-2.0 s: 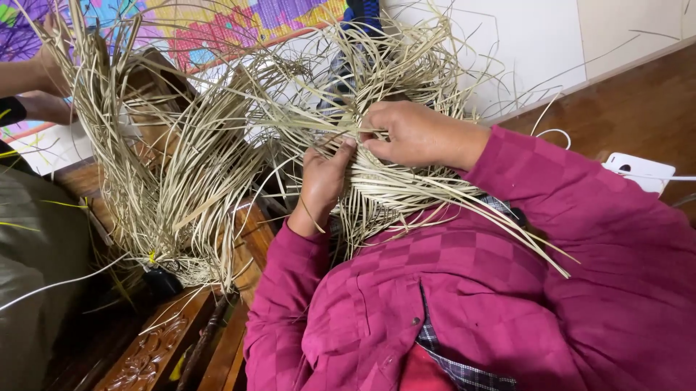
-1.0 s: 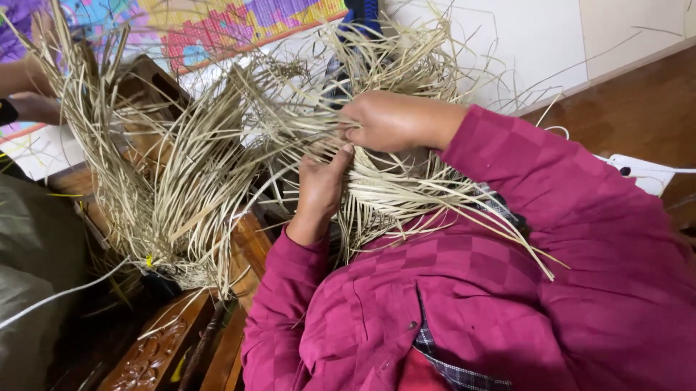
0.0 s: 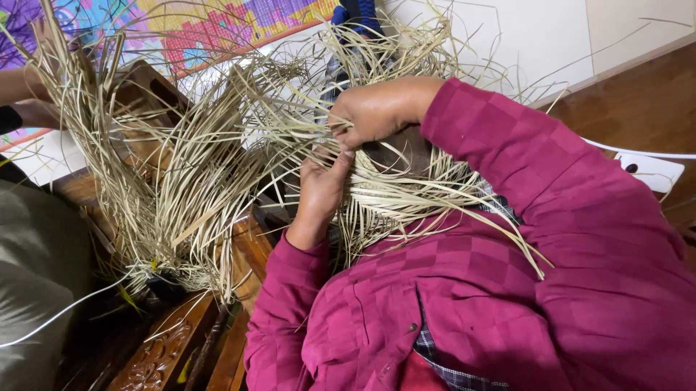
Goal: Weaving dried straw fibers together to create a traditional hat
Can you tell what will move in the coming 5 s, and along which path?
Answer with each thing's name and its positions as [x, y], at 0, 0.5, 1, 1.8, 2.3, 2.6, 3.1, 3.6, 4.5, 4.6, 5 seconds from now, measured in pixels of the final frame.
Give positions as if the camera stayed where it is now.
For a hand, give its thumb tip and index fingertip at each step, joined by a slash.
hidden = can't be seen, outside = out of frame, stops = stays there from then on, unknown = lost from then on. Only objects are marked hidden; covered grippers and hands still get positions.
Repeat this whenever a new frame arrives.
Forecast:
left hand: [355, 140]/[354, 137] [359, 139]/[355, 134] [357, 137]/[353, 138] [352, 143]/[344, 139] [348, 153]/[344, 153] [351, 151]/[351, 156] [355, 133]/[355, 130] [356, 132]/[351, 127] [362, 130]/[317, 138] [347, 139]/[340, 130] [351, 139]/[345, 137]
right hand: [345, 149]/[353, 146] [326, 149]/[331, 149] [383, 175]/[377, 174] [372, 128]/[366, 122] [328, 122]/[335, 129] [321, 122]/[332, 130] [360, 144]/[362, 143] [342, 138]/[343, 133] [368, 137]/[371, 127] [365, 134]/[372, 131] [367, 136]/[379, 137]

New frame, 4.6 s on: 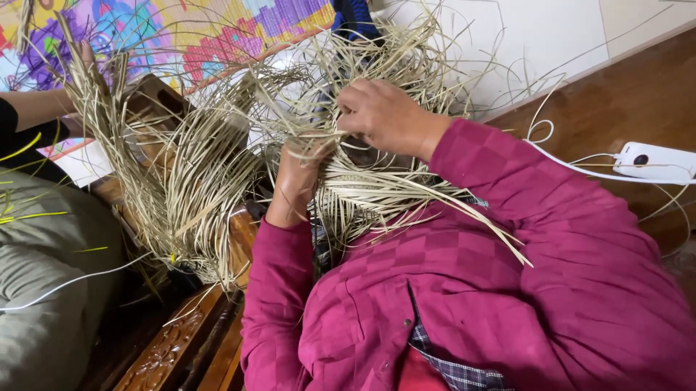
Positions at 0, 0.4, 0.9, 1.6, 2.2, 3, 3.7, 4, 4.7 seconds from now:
left hand: [331, 135]/[327, 128] [335, 135]/[331, 134] [337, 132]/[335, 134] [338, 132]/[334, 131] [328, 122]/[329, 123] [329, 127]/[329, 126] [332, 135]/[332, 137] [341, 145]/[347, 161] [340, 148]/[336, 149]
right hand: [346, 130]/[351, 127] [345, 132]/[359, 133] [326, 121]/[333, 133] [337, 58]/[327, 56] [349, 163]/[351, 144] [379, 136]/[382, 132] [383, 115]/[376, 121] [388, 114]/[379, 122] [386, 153]/[382, 145]

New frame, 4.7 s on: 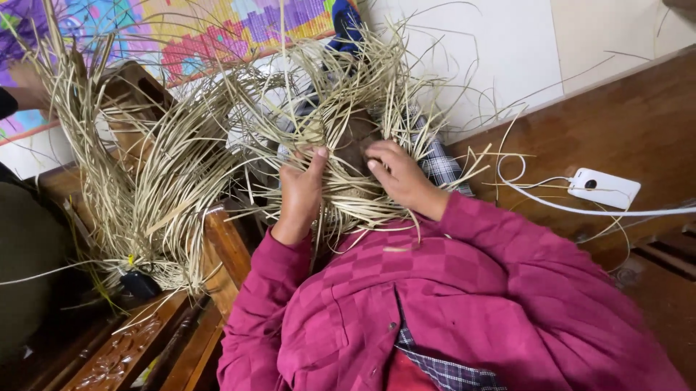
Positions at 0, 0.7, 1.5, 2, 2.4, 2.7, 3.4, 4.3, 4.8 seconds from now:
partly woven straw hat on wooden form: [357, 141] [347, 141] [352, 145] [349, 148] [353, 149] [351, 149] [347, 147] stops
left hand: [328, 153]/[323, 154] [322, 139]/[320, 143] [308, 132]/[315, 140] [320, 166]/[317, 166] [317, 187]/[313, 188] [316, 186]/[315, 187] [311, 181]/[313, 182] [304, 180]/[310, 187] [306, 178]/[314, 182]
right hand: [370, 162]/[367, 155] [337, 153]/[341, 151] [306, 272]/[316, 269] [307, 275]/[316, 273] [309, 265]/[317, 266] [304, 258]/[314, 261] [341, 179]/[336, 178] [290, 187]/[293, 181] [330, 197]/[341, 199]

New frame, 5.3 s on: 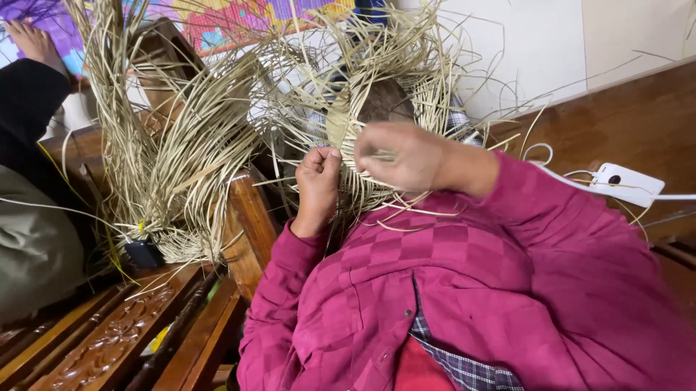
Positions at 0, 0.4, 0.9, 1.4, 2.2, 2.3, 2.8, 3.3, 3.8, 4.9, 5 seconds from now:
right hand: [366, 160]/[362, 164] [360, 157]/[366, 156] [356, 153]/[362, 154] [329, 141]/[328, 139] [328, 146]/[329, 143] [322, 146]/[322, 142] [365, 167]/[357, 158] [372, 154]/[374, 153] [360, 153]/[363, 154] [332, 146]/[330, 137] [341, 149]/[340, 143]

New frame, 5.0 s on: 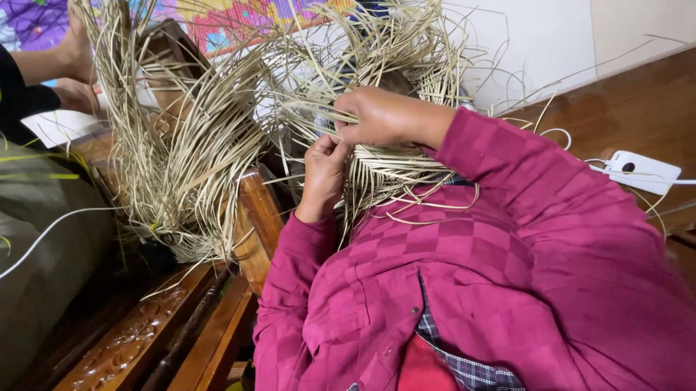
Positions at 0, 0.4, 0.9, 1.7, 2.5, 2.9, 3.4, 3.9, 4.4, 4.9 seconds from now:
left hand: [352, 137]/[350, 143] [353, 135]/[350, 140] [352, 136]/[348, 144] [355, 125]/[358, 136] [350, 126]/[349, 134] [350, 130]/[354, 139] [350, 122]/[356, 131] [358, 122]/[356, 138] [350, 124]/[356, 131] [349, 123]/[353, 119]
right hand: [348, 142]/[347, 137] [333, 136]/[337, 133] [369, 151]/[359, 134] [365, 144]/[372, 141] [352, 130]/[350, 129] [337, 122]/[337, 116] [361, 135]/[364, 141] [372, 136]/[378, 137] [366, 130]/[378, 136] [345, 114]/[353, 120]

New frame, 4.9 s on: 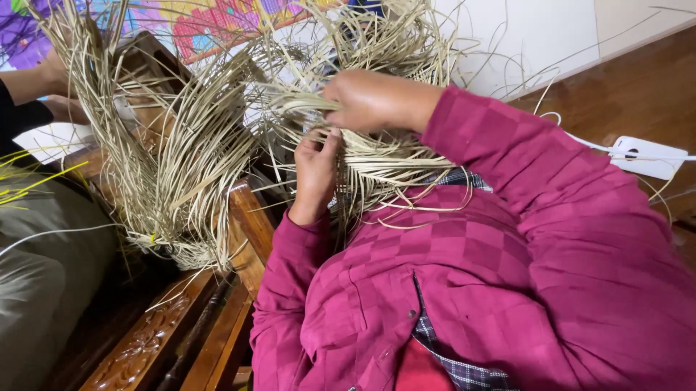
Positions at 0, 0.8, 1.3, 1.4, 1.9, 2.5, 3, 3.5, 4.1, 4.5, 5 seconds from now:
left hand: [337, 130]/[340, 126] [340, 123]/[347, 130] [343, 128]/[347, 127] [345, 125]/[349, 124] [341, 126]/[344, 123] [344, 125]/[347, 130] [355, 115]/[347, 116] [345, 119]/[347, 119] stops
right hand: [330, 124]/[339, 129] [342, 118]/[338, 118] [362, 127]/[369, 134] [348, 125]/[354, 133] [339, 120]/[354, 121] [355, 145]/[357, 135] [363, 148]/[376, 136] [359, 131]/[368, 142] [360, 136]/[366, 126] [359, 125]/[373, 128] [367, 127]/[371, 128]

